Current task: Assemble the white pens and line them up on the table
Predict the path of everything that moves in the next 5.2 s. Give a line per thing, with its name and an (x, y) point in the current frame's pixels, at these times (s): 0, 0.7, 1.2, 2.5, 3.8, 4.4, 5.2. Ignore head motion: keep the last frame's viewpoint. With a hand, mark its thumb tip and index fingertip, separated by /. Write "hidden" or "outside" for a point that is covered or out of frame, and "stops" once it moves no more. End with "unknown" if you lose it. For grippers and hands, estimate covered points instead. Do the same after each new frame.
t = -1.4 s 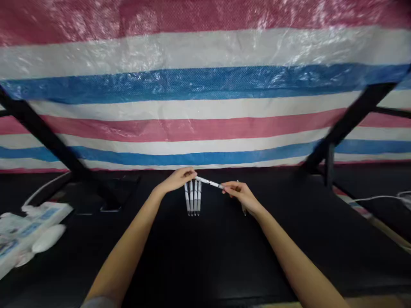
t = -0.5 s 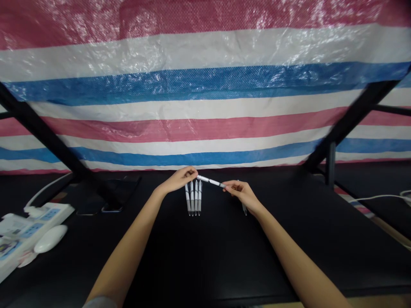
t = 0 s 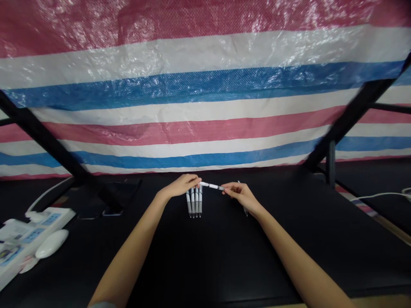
left hand: (202, 179)/(199, 188) (207, 188)/(204, 185) (206, 191)/(202, 189) (194, 187)/(191, 188) (201, 192)/(198, 191) (206, 194)/(201, 193) (206, 194)/(202, 192)

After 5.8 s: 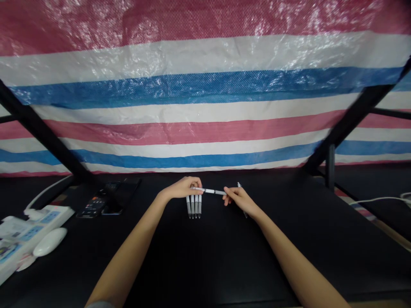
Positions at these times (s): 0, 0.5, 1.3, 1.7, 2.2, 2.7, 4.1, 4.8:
white pen with grey grip: (209, 191) (208, 190) (208, 189) (207, 189) (207, 189) (200, 185) (191, 188) (186, 186)
left hand: (204, 193)/(201, 191) (203, 191)/(200, 189) (204, 189)/(202, 187) (203, 189)/(202, 187) (205, 189)/(202, 187) (200, 167)/(201, 173) (193, 166)/(189, 180) (184, 163)/(182, 177)
right hand: (223, 187)/(223, 200) (222, 189)/(224, 200) (220, 192)/(220, 198) (219, 194)/(219, 197) (220, 193)/(218, 200) (223, 188)/(217, 190) (250, 175)/(248, 180) (249, 176)/(249, 179)

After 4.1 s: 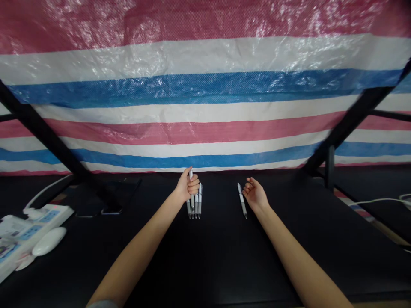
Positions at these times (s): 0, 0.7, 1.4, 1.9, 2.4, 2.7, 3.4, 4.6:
white pen with grey grip: (191, 188) (186, 186) (186, 186) (186, 186) (187, 185) (188, 185) (193, 190) (190, 204)
left hand: (193, 166)/(189, 180) (184, 163)/(182, 177) (184, 164)/(181, 176) (184, 165)/(181, 176) (185, 164)/(181, 176) (188, 165)/(191, 173) (196, 176)/(194, 173) (198, 182)/(198, 179)
right hand: (250, 175)/(248, 180) (249, 176)/(249, 180) (249, 177)/(248, 180) (249, 178)/(248, 180) (248, 177)/(248, 180) (248, 177)/(248, 180) (247, 176)/(247, 180) (237, 196)/(244, 198)

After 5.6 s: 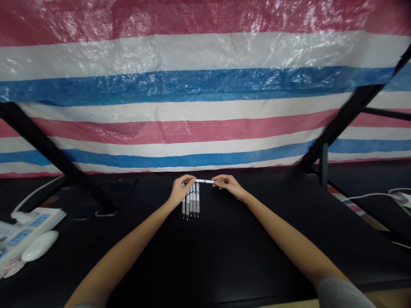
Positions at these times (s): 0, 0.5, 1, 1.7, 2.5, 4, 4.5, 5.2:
left hand: (194, 179)/(196, 180) (193, 178)/(192, 179) (193, 178)/(193, 184) (197, 183)/(196, 180) (197, 183)/(196, 181) (190, 176)/(188, 188) (180, 176)/(183, 181) (184, 178)/(186, 184)
right hand: (214, 183)/(211, 180) (214, 183)/(213, 181) (214, 183)/(213, 182) (215, 182)/(214, 181) (215, 182)/(215, 181) (215, 185)/(216, 182) (220, 187)/(220, 186) (221, 185)/(220, 186)

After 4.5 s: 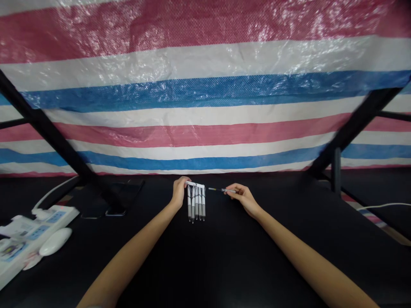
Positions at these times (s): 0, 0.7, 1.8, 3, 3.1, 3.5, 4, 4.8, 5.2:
left hand: (187, 178)/(190, 183) (190, 180)/(192, 186) (200, 181)/(200, 190) stops
right hand: (226, 191)/(226, 190) (227, 189)/(226, 189) (225, 194)/(224, 190) (224, 194)/(224, 191) (224, 194)/(223, 191) (223, 194)/(222, 192) (225, 188)/(223, 201) (222, 196)/(223, 193) (222, 195)/(222, 192)

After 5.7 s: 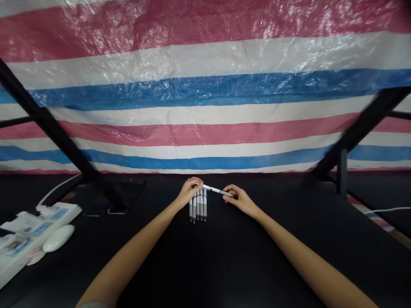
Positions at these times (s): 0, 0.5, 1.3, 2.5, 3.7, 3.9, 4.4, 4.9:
white pen with grey grip: (216, 190) (216, 190) (217, 190) (186, 197) stops
left hand: (203, 183)/(203, 188) (203, 184)/(204, 188) (204, 185)/(205, 185) (188, 175)/(188, 179) stops
right hand: (223, 195)/(223, 193) (224, 192)/(224, 200) (227, 189)/(225, 202) (228, 187)/(224, 198) stops

